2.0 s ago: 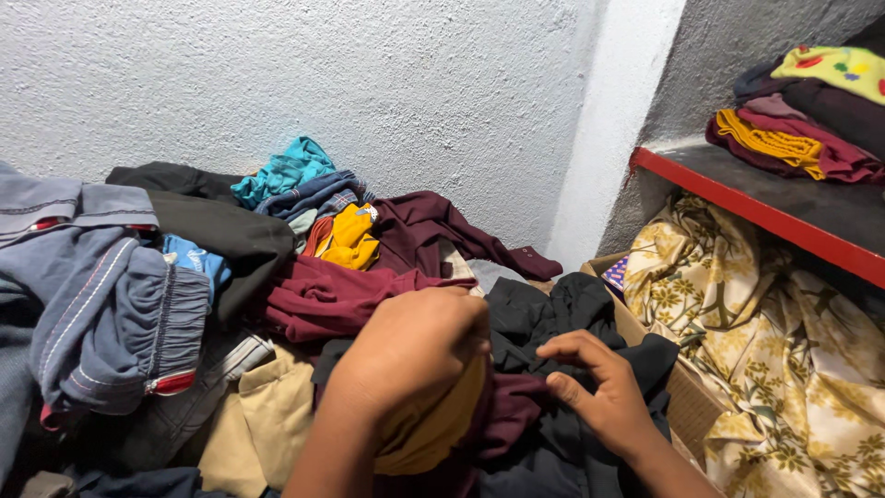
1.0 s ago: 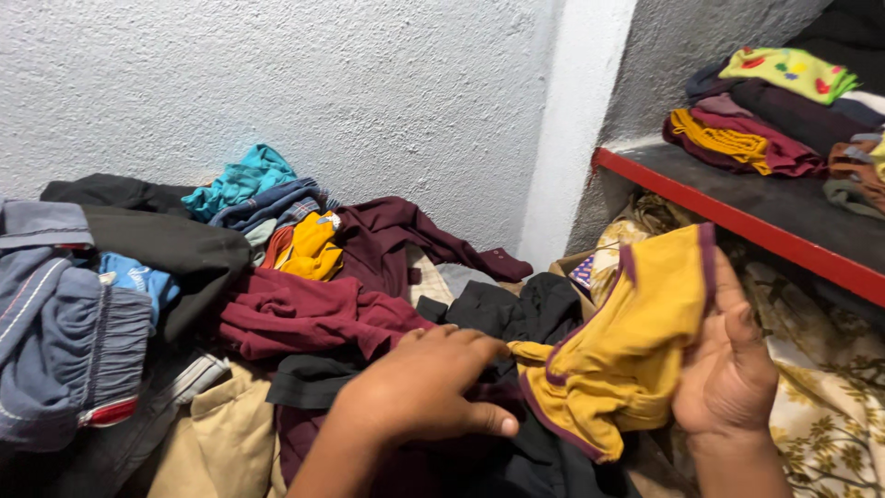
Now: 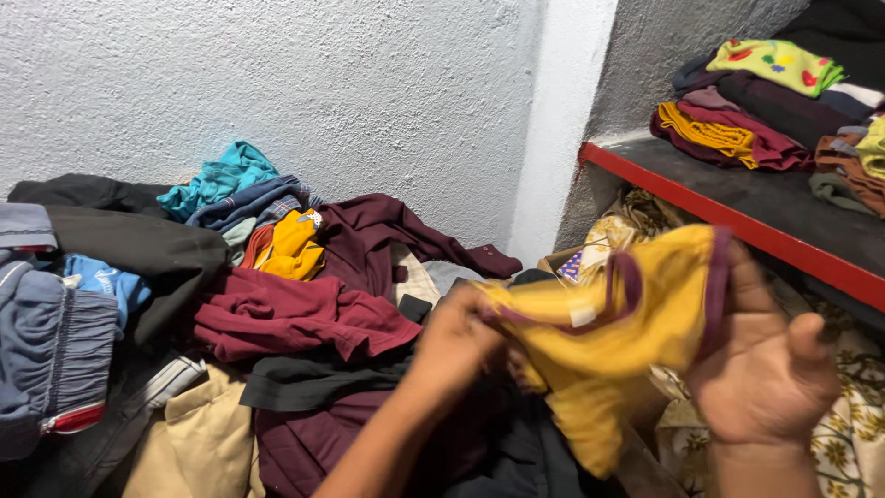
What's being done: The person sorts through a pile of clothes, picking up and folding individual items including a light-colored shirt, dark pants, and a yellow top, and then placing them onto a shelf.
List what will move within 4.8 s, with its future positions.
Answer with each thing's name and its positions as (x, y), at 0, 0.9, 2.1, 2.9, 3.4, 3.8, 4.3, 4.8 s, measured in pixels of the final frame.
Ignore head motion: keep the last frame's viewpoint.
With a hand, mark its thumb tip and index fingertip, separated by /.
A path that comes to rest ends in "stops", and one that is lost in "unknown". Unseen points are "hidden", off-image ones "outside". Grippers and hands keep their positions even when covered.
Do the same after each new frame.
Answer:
yellow top with maroon trim: (615, 332) (525, 396) (489, 407) (495, 378) (510, 379) (510, 361) (529, 344) (515, 278)
left hand: (504, 333)/(499, 312) (472, 384)/(464, 330) (439, 359)/(404, 338) (406, 260)/(413, 258) (385, 246)/(377, 228) (398, 274)/(397, 221) (366, 276)/(382, 218) (405, 257)/(401, 198)
right hand: (822, 321)/(720, 245) (714, 425)/(658, 452) (544, 342)/(539, 345) (660, 305)/(557, 297) (643, 316)/(641, 262) (653, 310)/(678, 249) (709, 297)/(755, 270) (677, 284)/(694, 278)

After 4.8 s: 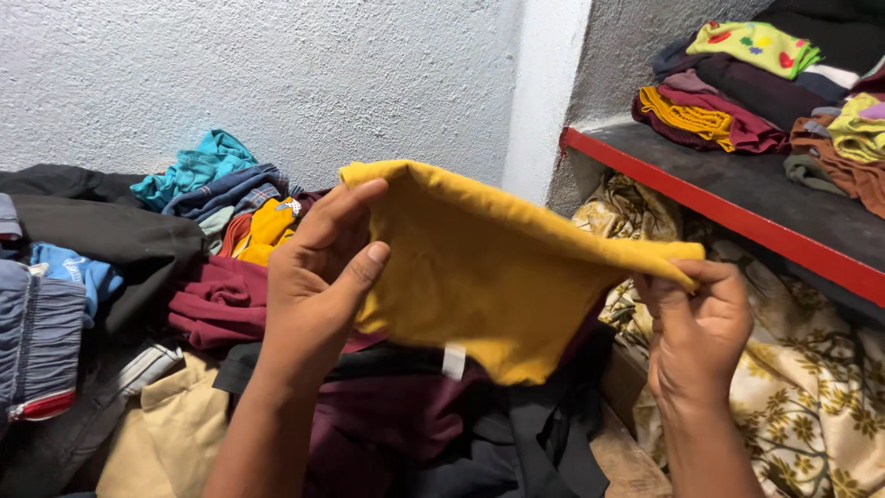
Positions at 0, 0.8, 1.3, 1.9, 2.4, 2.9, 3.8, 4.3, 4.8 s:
yellow top with maroon trim: (498, 270) (527, 345) (486, 343) (482, 351) (483, 334) (470, 327) (518, 301) (514, 319) (514, 330)
left hand: (384, 249)/(378, 189) (345, 316)/(345, 316) (385, 285)/(372, 272) (476, 425)/(460, 321) (499, 350)/(482, 278) (429, 287)/(473, 259) (492, 314)/(471, 258) (512, 319)/(504, 292) (498, 305)/(510, 301)
right hand: (663, 274)/(680, 268) (677, 316)/(676, 330) (573, 309)/(585, 295) (510, 405)/(492, 328) (519, 367)/(522, 293) (470, 415)/(498, 309) (545, 351)/(523, 313) (595, 329)/(543, 327) (553, 353)/(519, 320)

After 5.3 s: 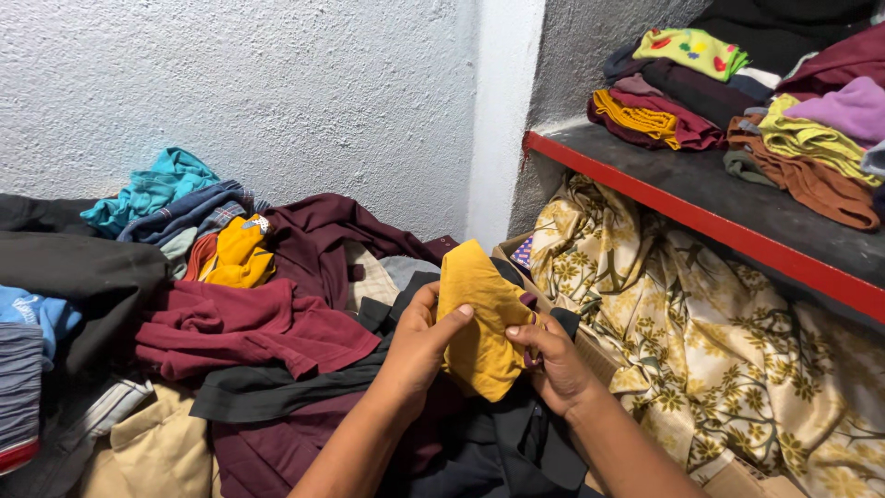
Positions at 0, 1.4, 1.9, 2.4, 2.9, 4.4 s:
yellow top with maroon trim: (481, 321) (533, 291) (710, 267) outside outside outside
left hand: (467, 306)/(465, 285) (497, 347)/(491, 292) (566, 391)/(567, 324) (866, 460)/outside outside (752, 443)/(778, 312)
right hand: (510, 330)/(488, 310) (549, 308)/(531, 277) (734, 295)/(722, 216) outside outside outside

